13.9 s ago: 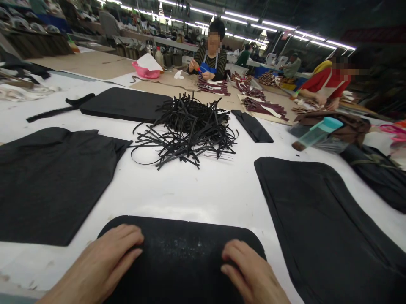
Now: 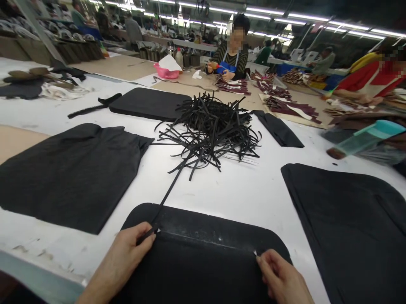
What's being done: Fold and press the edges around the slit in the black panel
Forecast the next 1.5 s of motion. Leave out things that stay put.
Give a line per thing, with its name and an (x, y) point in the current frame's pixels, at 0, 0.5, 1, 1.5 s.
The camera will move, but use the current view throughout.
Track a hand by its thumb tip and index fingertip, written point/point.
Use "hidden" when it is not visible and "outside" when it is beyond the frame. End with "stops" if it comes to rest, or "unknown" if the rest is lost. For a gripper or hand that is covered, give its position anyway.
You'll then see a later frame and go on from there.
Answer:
left hand: (157, 232)/(152, 246) (155, 232)/(151, 244) (154, 232)/(151, 243) (150, 234)/(147, 233)

